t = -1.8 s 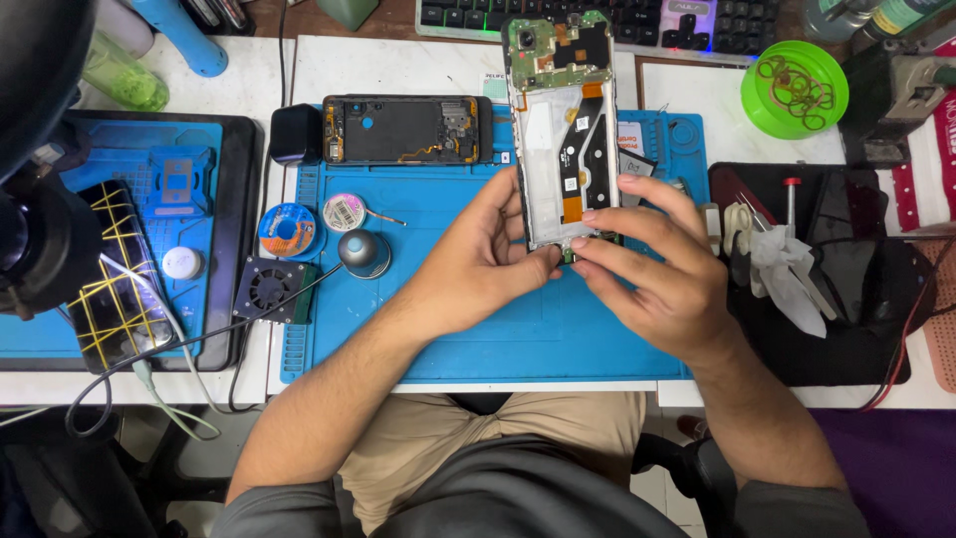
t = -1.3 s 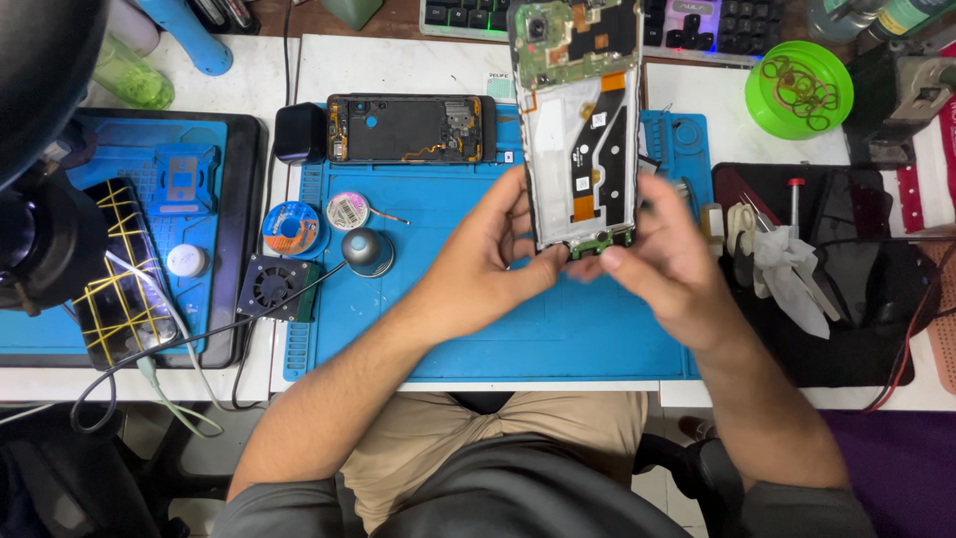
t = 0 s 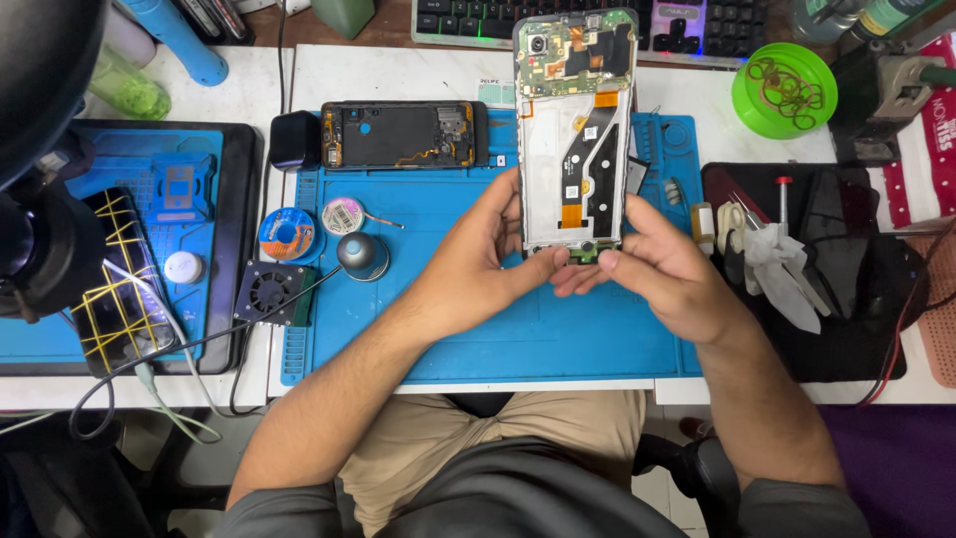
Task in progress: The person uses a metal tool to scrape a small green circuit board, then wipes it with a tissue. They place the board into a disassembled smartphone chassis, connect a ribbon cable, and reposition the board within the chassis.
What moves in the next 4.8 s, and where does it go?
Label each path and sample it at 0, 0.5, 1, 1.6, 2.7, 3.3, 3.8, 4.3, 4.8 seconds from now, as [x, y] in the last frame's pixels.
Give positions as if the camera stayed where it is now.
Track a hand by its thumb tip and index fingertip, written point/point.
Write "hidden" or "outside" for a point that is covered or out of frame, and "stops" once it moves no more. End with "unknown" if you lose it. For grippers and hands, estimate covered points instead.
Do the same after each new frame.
disassembled smartphone chassis: [574, 138] [573, 141] [587, 142] [582, 143] [578, 141] [500, 208] [501, 214] [501, 216] [495, 203]
small green circuit board: [586, 254] [585, 257] [583, 254] [583, 256] [583, 255] [546, 309] [552, 314] [550, 313] [544, 310]
left hand: [563, 259]/[555, 169] [560, 267]/[545, 171] [561, 266]/[546, 170] [561, 266]/[546, 168] [564, 269]/[547, 168] [490, 195]/[561, 177] [493, 207]/[560, 183] [492, 209]/[555, 187] [498, 215]/[540, 169]
right hand: [605, 257]/[579, 201] [615, 257]/[580, 215] [603, 256]/[584, 222] [601, 255]/[580, 222] [602, 252]/[578, 216] [564, 316]/[601, 281] [566, 313]/[585, 287] [569, 295]/[577, 287] [574, 302]/[590, 262]

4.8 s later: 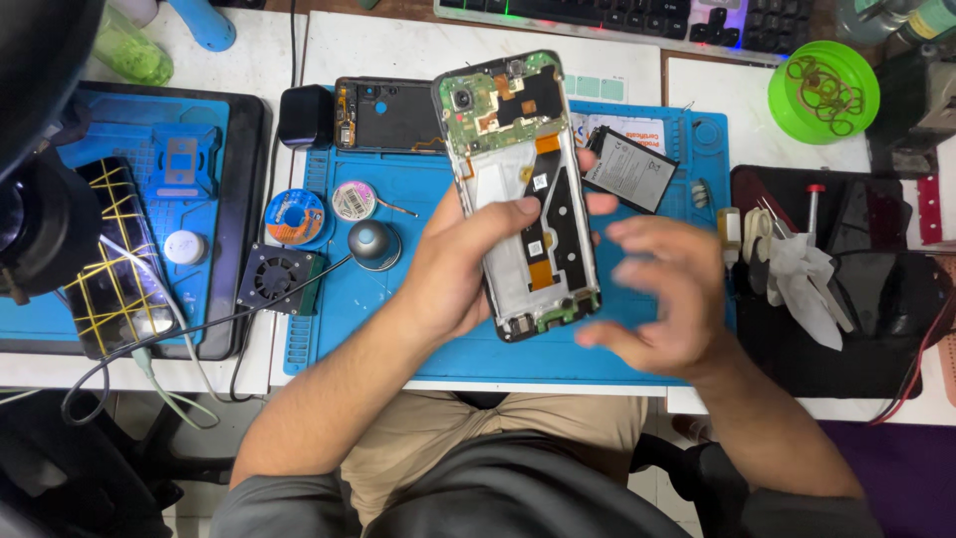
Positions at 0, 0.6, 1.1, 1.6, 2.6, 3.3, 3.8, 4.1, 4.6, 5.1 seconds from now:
disassembled smartphone chassis: [518, 196] [551, 206] [555, 209] [559, 211] [604, 157] [617, 162] [617, 161] [616, 160] [609, 155] [601, 148]
small green circuit board: [563, 312] [565, 313] [565, 314] [563, 312] [600, 277] [600, 280] [596, 282] [596, 279] [596, 277] [602, 282]
left hand: [522, 210]/[569, 162] [558, 222]/[562, 176] [565, 229]/[566, 170] [567, 231]/[571, 169] [585, 278]/[553, 148] [588, 282]/[561, 152] stops
right hand: [593, 304]/[615, 264] [612, 270]/[594, 235] [610, 267]/[595, 237] [602, 270]/[589, 238] [627, 265]/[633, 198] [619, 277]/[640, 196] [611, 277]/[636, 196] [607, 279]/[633, 196] [610, 272]/[632, 190] [622, 275]/[628, 187]

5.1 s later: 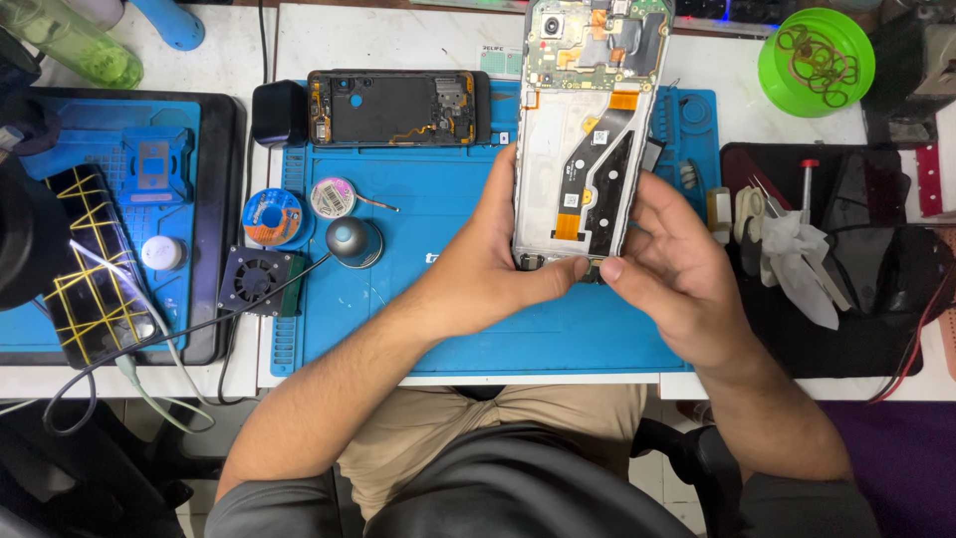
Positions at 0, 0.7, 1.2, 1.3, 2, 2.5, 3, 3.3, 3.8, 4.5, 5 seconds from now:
disassembled smartphone chassis: [584, 129] [584, 128] [592, 131] [590, 131] [599, 139] stops
small green circuit board: [590, 271] [591, 270] [594, 271] [594, 271] [596, 289] [596, 291] [597, 289] [599, 287] [595, 288] [596, 285] [592, 271]
left hand: [577, 269]/[547, 133] [580, 265]/[551, 139] [582, 275]/[550, 137] [582, 274]/[553, 136] [578, 292]/[570, 149] [579, 295]/[569, 147] [576, 292]/[570, 147] [578, 292]/[569, 148] [575, 292]/[565, 149] [579, 289]/[564, 145] [581, 281]/[559, 161]
right hand: [610, 263]/[614, 169] [609, 263]/[614, 172] [609, 261]/[620, 175] [609, 263]/[619, 175] [618, 294]/[626, 192] [615, 298]/[625, 198] [618, 297]/[622, 198] [617, 295]/[621, 197] [616, 296]/[623, 199] [617, 293]/[623, 194] [602, 279]/[626, 180]

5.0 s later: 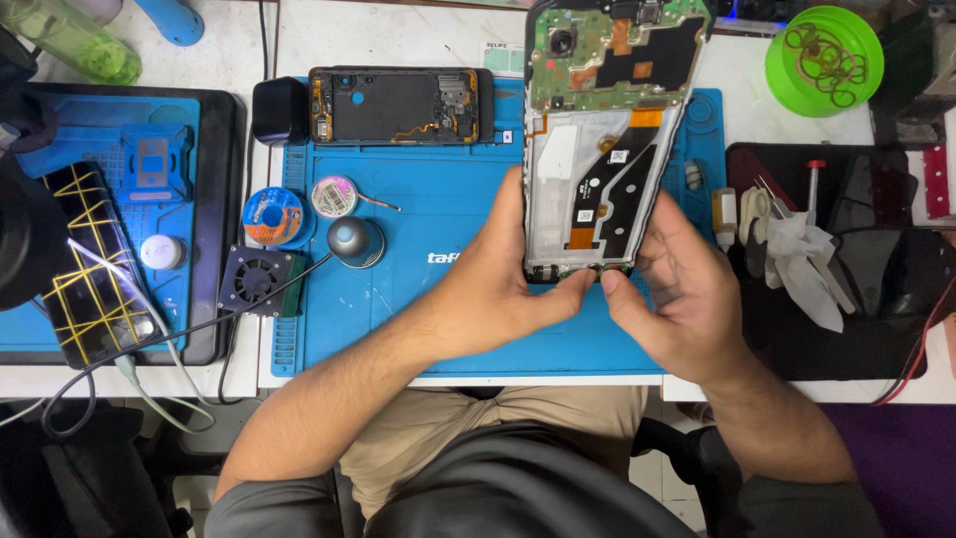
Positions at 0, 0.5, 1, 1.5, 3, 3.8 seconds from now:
disassembled smartphone chassis: [605, 143] [606, 146] [614, 152] [602, 142] [593, 141] [614, 177]
left hand: [587, 282]/[565, 160] [589, 283]/[563, 166] [593, 281]/[568, 175] [595, 281]/[576, 162] [596, 273]/[566, 155] [603, 299]/[570, 192]
right hand: [608, 280]/[633, 179] [610, 289]/[633, 185] [607, 283]/[634, 183] [611, 298]/[640, 184] [613, 278]/[634, 174] [619, 298]/[637, 212]

